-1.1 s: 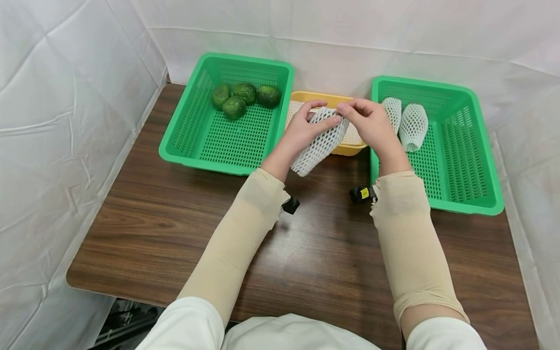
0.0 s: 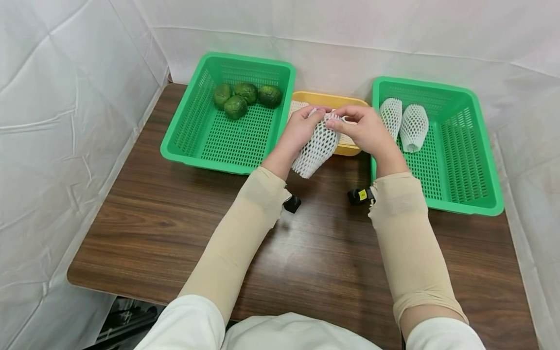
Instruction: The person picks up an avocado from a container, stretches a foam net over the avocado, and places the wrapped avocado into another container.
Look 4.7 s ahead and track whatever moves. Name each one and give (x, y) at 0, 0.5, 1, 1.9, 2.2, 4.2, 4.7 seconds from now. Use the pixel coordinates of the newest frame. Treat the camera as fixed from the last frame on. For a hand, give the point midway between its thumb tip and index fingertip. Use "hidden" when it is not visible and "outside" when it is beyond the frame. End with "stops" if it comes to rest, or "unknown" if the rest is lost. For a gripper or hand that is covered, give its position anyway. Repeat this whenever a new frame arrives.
green avocado: (323, 137) (322, 132) (323, 117) (452, 95) (453, 109) (435, 129) hidden
white foam net sleeve: (318, 146) (318, 140) (323, 123) (450, 98) (451, 111) (435, 133) (429, 145)
left hand: (329, 111) (323, 102) (310, 90) (297, 125) (293, 132) (293, 132) unknown
right hand: (329, 124) (334, 110) (324, 119) (448, 100) (448, 113) (433, 110) unknown

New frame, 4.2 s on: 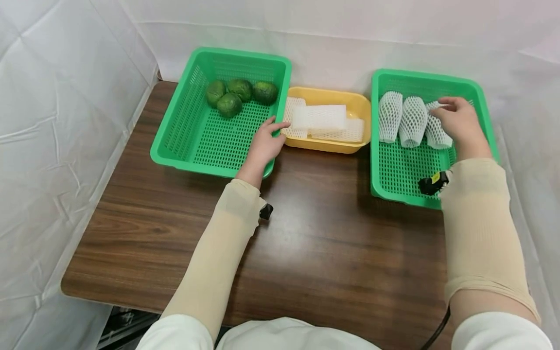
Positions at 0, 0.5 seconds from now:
white foam net sleeve: (437, 129) (430, 141)

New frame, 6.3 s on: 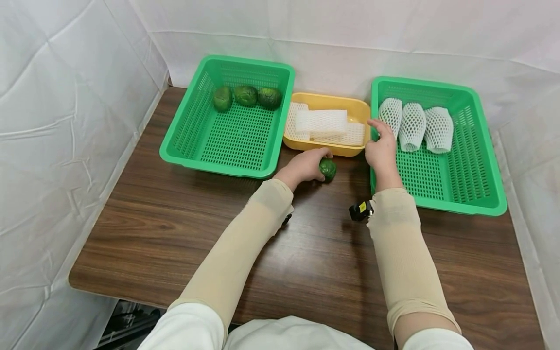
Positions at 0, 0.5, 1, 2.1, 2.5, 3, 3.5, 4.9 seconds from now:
white foam net sleeve: (321, 121) (321, 121) (315, 122) (312, 116) (321, 106) (313, 115) (316, 109) (298, 112)
left hand: (329, 167) (318, 124) (292, 128) (292, 130) (295, 128) (313, 120) (311, 115) (302, 123)
right hand: (370, 133) (365, 123) (335, 123) (336, 120) (342, 113) (334, 124) (326, 122) (323, 154)

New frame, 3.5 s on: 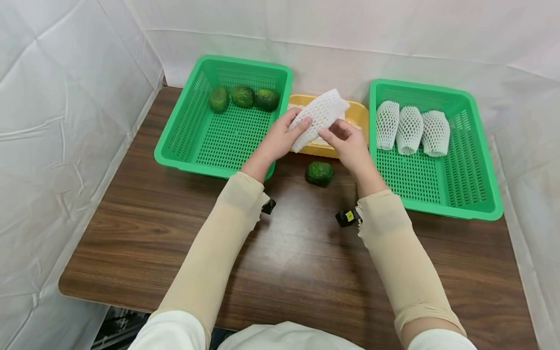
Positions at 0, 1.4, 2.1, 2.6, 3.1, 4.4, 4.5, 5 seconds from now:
green avocado: (319, 174) (319, 174) (323, 158) (348, 109) (344, 119) (309, 130) (308, 130) (303, 132)
white foam net sleeve: (318, 118) (302, 117) (311, 129) (314, 134) (313, 132) (304, 133) stops
left hand: (310, 118) (300, 125) (313, 140) (314, 144) (313, 144) (314, 138) stops
right hand: (324, 125) (321, 157) (327, 156) (355, 109) (346, 113) (322, 128) stops

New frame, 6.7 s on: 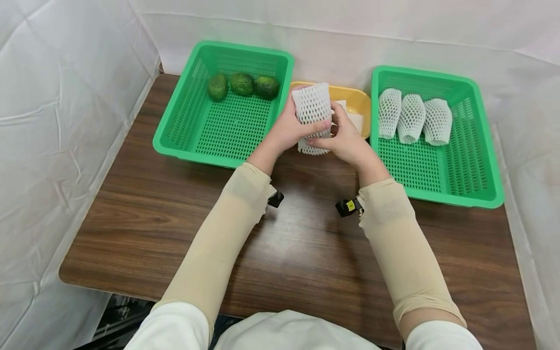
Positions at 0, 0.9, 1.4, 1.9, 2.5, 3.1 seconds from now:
green avocado: (313, 115) (387, 86) (403, 130) hidden hidden hidden
white foam net sleeve: (313, 116) (387, 85) (402, 132) (387, 143) stops
left hand: (319, 106) (306, 109) (295, 120) stops
right hand: (314, 122) (387, 90) (403, 131) (387, 141) (384, 146) (401, 112)

